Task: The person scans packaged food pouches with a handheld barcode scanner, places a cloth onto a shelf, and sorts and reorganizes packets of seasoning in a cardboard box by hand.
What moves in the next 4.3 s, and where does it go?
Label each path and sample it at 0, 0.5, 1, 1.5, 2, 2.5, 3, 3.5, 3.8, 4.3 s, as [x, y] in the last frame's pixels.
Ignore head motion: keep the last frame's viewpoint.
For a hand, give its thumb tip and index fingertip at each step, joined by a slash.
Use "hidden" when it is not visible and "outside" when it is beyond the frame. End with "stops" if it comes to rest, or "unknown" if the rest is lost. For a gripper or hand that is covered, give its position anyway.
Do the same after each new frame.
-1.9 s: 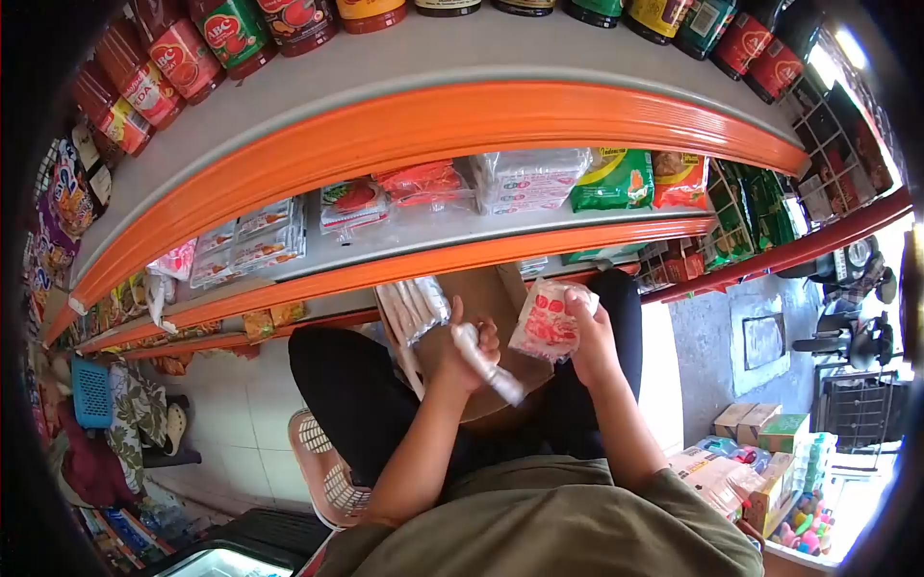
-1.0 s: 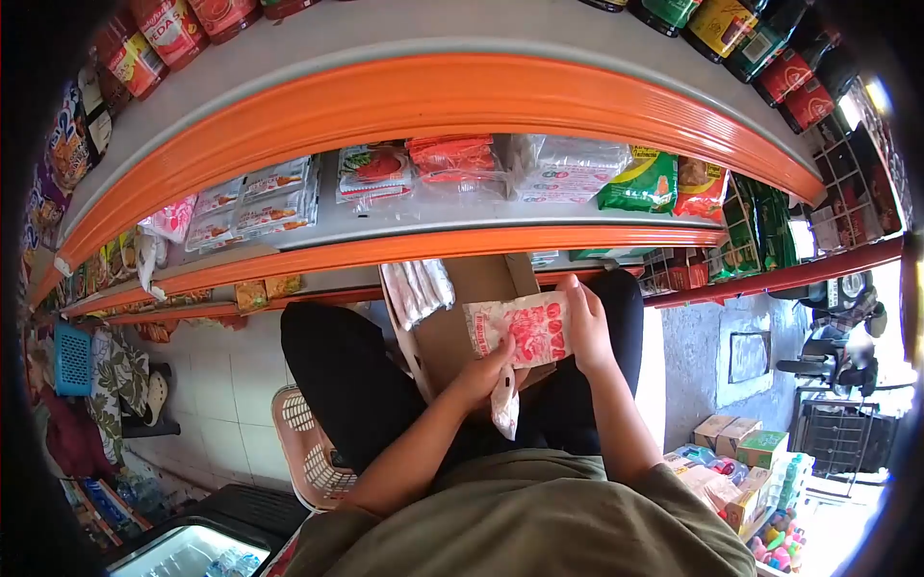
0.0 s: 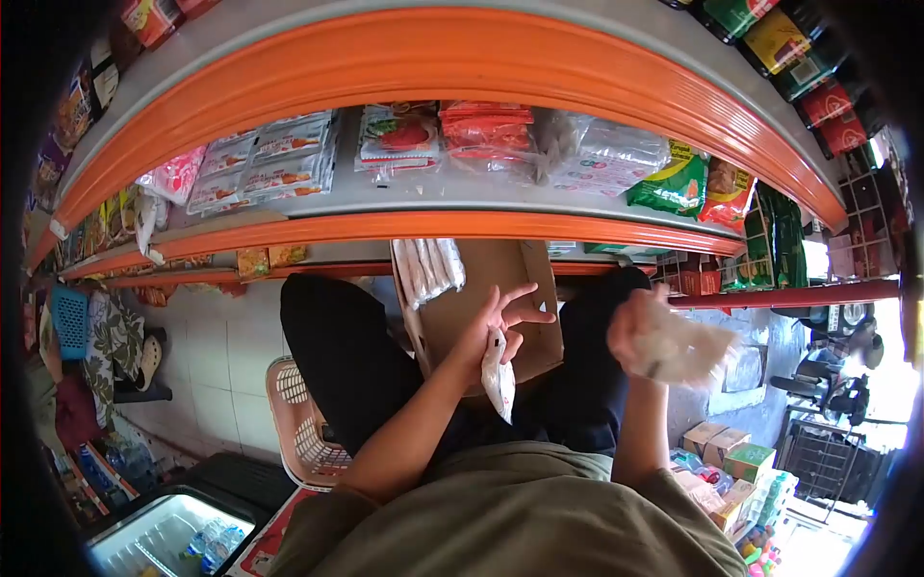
white seasoning packet with red print: [681, 351] [563, 322] [549, 321] [561, 300] [524, 309] [525, 328] [520, 338] [511, 312] [521, 318] [488, 265]
white seasoning packet with red print: [498, 376] [498, 386] [492, 376] [483, 367] [493, 376] [493, 375] [491, 381] [482, 376] [474, 385] [446, 344]
left hand: [495, 286]/[536, 289] [529, 328]/[535, 331] [523, 323]/[524, 308] [509, 309]/[517, 317] [507, 307]/[517, 306] [513, 322]/[518, 307] [506, 316]/[519, 321] [507, 310]/[512, 319] [522, 342]/[518, 335] [416, 275]/[417, 269]
right hand: [653, 296]/[639, 324] [607, 277]/[592, 287] [557, 311]/[555, 305] [584, 293]/[575, 282] [554, 322]/[551, 309] [539, 311]/[533, 308] [525, 318]/[522, 318] [529, 316]/[527, 317] [539, 320]/[534, 324] [511, 247]/[505, 242]

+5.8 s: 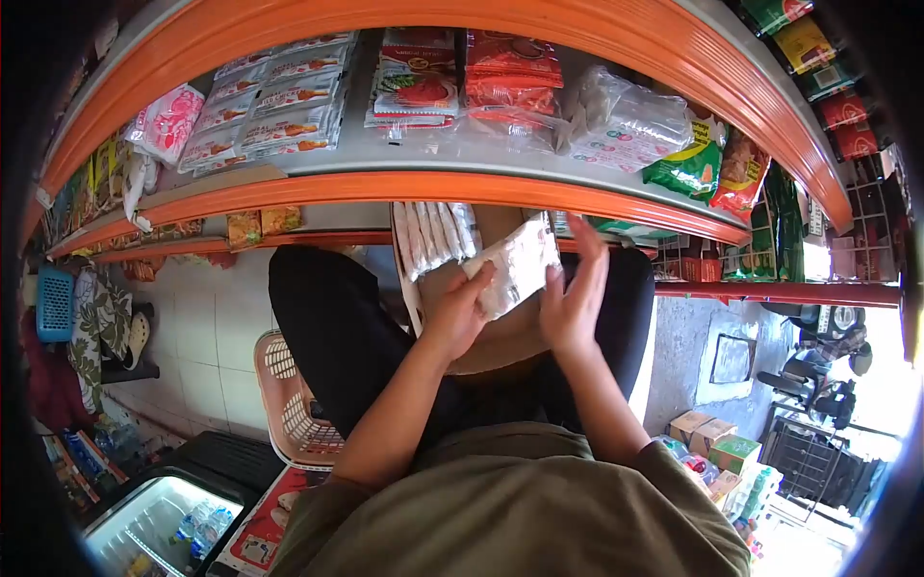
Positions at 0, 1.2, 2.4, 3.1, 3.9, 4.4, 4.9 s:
white seasoning packet with red print: [513, 267] [451, 288] [463, 235] [475, 231] hidden hidden hidden
left hand: [481, 263]/[495, 258] [403, 255]/[481, 232] [376, 235]/[394, 221] [426, 241]/[406, 224] [368, 168]/[357, 152] [324, 173]/[311, 164] [321, 171]/[306, 166]
right hand: [547, 264]/[572, 224] [463, 306]/[496, 240] [459, 211]/[455, 195] [478, 191]/[465, 199] [556, 271]/[543, 263] [546, 272]/[537, 260] [547, 280]/[536, 272]

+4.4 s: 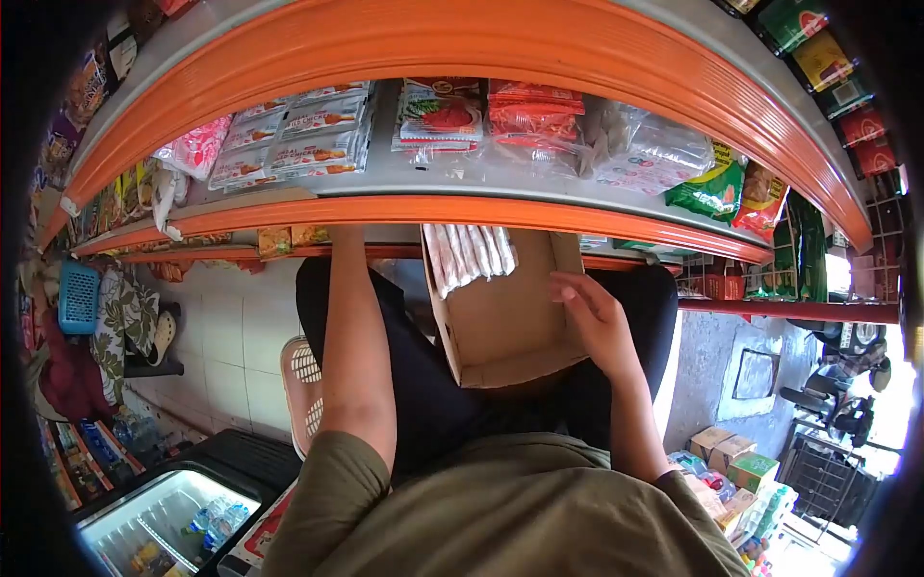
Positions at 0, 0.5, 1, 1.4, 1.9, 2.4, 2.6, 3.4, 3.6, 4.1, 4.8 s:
white seasoning packet with red print and barcode: hidden hidden [406, 266] [546, 312] [545, 297] [518, 292] [519, 297] [571, 293] [613, 304] [567, 300] [559, 295]
white seasoning packet with red print: hidden hidden [350, 257] [496, 263] [501, 299] [468, 284] [466, 285] [520, 305] [528, 311] [533, 304] [513, 285]
left hand: [353, 187]/[340, 177] [350, 185]/[335, 179] [375, 271]/[384, 244] [492, 294]/[497, 271] [527, 325]/[511, 261] [481, 280]/[515, 267] [477, 290]/[505, 275] [516, 291]/[514, 265] [517, 294]/[518, 268] [556, 339]/[558, 327] [545, 329]/[527, 302]
right hand: [568, 293]/[560, 281] [570, 302]/[560, 292] [531, 304]/[518, 285] [550, 313]/[544, 300] [569, 307]/[570, 298] [560, 296]/[560, 303] [555, 287]/[556, 291] [612, 263]/[587, 280] [616, 264]/[593, 285] [604, 264]/[582, 286] [555, 310]/[549, 279]

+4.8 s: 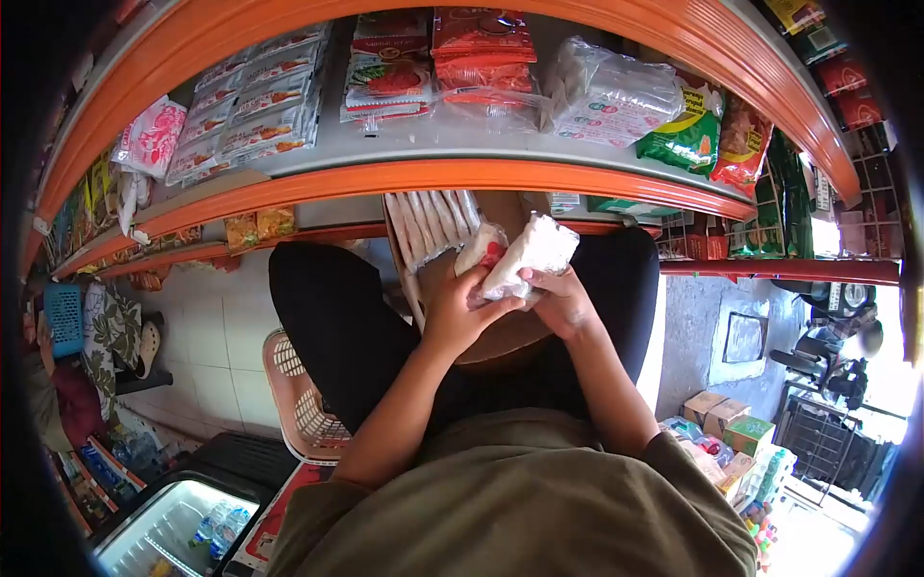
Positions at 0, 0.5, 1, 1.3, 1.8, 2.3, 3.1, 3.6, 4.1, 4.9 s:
white seasoning packet with red print and barcode: [530, 260] [548, 257] [537, 267] [512, 250] [502, 269] [491, 262] [511, 283] [516, 300] [519, 314] [535, 292]
white seasoning packet with red print: [481, 252] [486, 253] [491, 269] [464, 250] [491, 246] [523, 241] [493, 235] [488, 247] [499, 262] [487, 275]
left hand: [518, 295]/[497, 269] [508, 292]/[496, 282] [528, 309]/[523, 299] [493, 279]/[500, 271] [521, 309]/[508, 261] [487, 289]/[485, 246] [496, 281]/[502, 274] [501, 285]/[503, 277] [500, 298]/[506, 298] [521, 316]/[517, 306]
right hand: [527, 275]/[519, 244] [546, 253]/[541, 237] [547, 244]/[533, 250] [510, 295]/[521, 243] [536, 307]/[533, 265] [533, 292]/[526, 285] [532, 289]/[531, 295] [513, 305]/[515, 294] [520, 311]/[522, 317] [553, 246]/[535, 265]

